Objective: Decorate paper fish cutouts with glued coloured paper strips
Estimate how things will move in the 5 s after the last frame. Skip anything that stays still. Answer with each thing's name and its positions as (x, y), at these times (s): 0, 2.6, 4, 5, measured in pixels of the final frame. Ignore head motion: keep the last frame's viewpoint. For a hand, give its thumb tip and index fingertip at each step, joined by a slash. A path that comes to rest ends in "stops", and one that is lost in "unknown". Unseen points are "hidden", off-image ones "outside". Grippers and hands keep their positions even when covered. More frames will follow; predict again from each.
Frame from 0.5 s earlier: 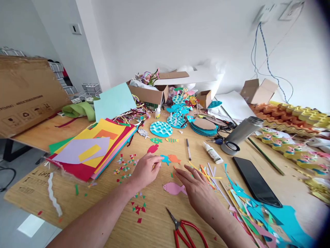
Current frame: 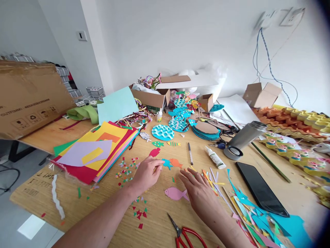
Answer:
left hand: (159, 165)/(166, 163) (151, 153)/(153, 148) (155, 157)/(160, 152) (153, 156)/(158, 151)

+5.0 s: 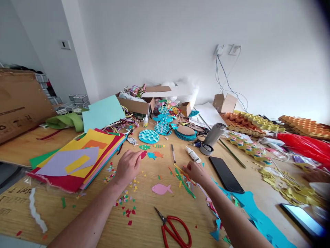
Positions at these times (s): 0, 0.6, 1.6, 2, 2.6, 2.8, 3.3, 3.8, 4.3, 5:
yellow paper strip: (180, 169) (181, 168) (166, 177) (165, 179) (159, 183) (158, 186) (157, 190) (157, 193) stops
left hand: (140, 157)/(144, 152) (141, 157)/(145, 152) (164, 183)/(165, 172) (162, 186)/(165, 175) (154, 178)/(158, 171) (152, 180)/(158, 173) (153, 179)/(160, 172) (153, 178)/(161, 172) (153, 178)/(161, 172) (151, 182)/(162, 181)
right hand: (184, 168)/(187, 172) (188, 164)/(189, 169) (168, 168)/(168, 173) (169, 170)/(169, 177) (165, 193)/(166, 196) (164, 199)/(166, 202) (159, 198)/(165, 208) (165, 198)/(162, 204) (162, 199)/(160, 204) (166, 185)/(162, 186)

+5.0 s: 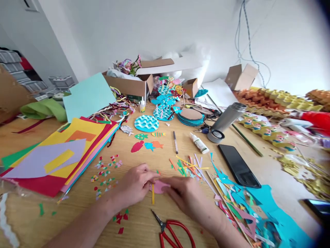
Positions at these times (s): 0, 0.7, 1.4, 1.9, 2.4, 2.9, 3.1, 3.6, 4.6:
light blue paper strip: hidden hidden hidden hidden hidden (189, 177) (189, 178) (195, 177) (177, 176)
right hand: (165, 186)/(160, 185) (196, 163)/(194, 167) (206, 165)/(203, 167) (197, 174)/(201, 177) (204, 168)/(203, 172) (196, 179)/(198, 184) (200, 180)/(199, 184) (204, 180)/(203, 186) (183, 186)/(189, 195)

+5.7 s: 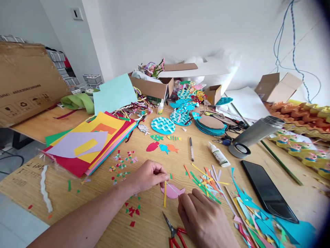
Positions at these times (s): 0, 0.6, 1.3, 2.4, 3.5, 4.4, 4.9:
light blue paper strip: hidden (174, 196) (172, 195) (169, 194) (168, 196) stops
left hand: (170, 177)/(167, 184) (169, 187)/(178, 180) (171, 181)/(175, 177) (168, 182)/(175, 177) (167, 180)/(174, 176) (157, 190)/(166, 202) (156, 189)/(166, 201)
right hand: (182, 198)/(183, 212) (177, 198)/(180, 210) (168, 197)/(174, 211) (168, 200)/(172, 215) (177, 202)/(170, 203) (173, 197)/(169, 199) (173, 198)/(168, 202)

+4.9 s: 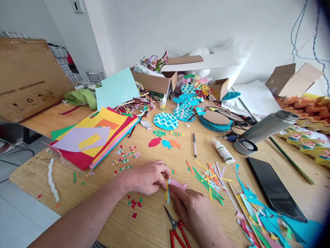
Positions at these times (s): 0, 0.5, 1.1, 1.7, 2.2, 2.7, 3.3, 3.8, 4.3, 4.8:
yellow paper strip: (167, 190) (167, 190) (167, 190) (164, 190) (166, 191) (198, 219) stops
light blue paper strip: (169, 191) (169, 191) (169, 189) (169, 190) (169, 190) (208, 202) (211, 201) (211, 201) (211, 201) hidden
white glue bottle: (223, 151) (223, 151) (223, 151) (223, 151) (223, 151) (223, 151) (223, 144) (232, 143) (202, 163) (189, 167)
left hand: (158, 184)/(168, 195) (158, 180)/(171, 190) (158, 179)/(167, 190) (158, 180)/(167, 190) (157, 179)/(166, 189) (156, 178)/(166, 188) (154, 178)/(167, 190) (156, 184)/(171, 194) (156, 177)/(169, 184) (156, 179)/(170, 186)
right hand: (175, 193)/(170, 196) (178, 189)/(173, 187) (175, 181)/(170, 178) (168, 177)/(167, 177) (174, 177)/(170, 178) (211, 189)/(208, 188) (211, 150)/(210, 150) (226, 145)/(230, 141) (201, 166)/(202, 157) (185, 170)/(189, 171)

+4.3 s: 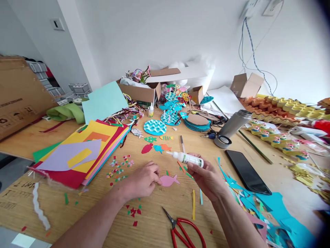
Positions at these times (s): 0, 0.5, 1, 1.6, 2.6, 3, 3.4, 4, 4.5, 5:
white glue bottle: (189, 160) (179, 165) (173, 169) (179, 166) (173, 170) (171, 170) (169, 170) (180, 164) (174, 167) (168, 172)
left hand: (153, 181)/(165, 186) (153, 184)/(166, 187) (151, 182)/(164, 188) (150, 182)/(159, 187) (150, 182)/(156, 188) (152, 182)/(158, 188) (152, 182)/(159, 188) (150, 182)/(162, 186) (151, 182)/(162, 187) (151, 182)/(158, 189)
right hand: (189, 163)/(189, 156) (177, 170)/(181, 170) (170, 176)/(175, 175) (174, 172)/(179, 171) (170, 176)/(175, 176) (168, 176)/(174, 177) (168, 175)/(172, 175) (185, 161)/(182, 164) (173, 171)/(178, 172) (168, 177)/(173, 179)

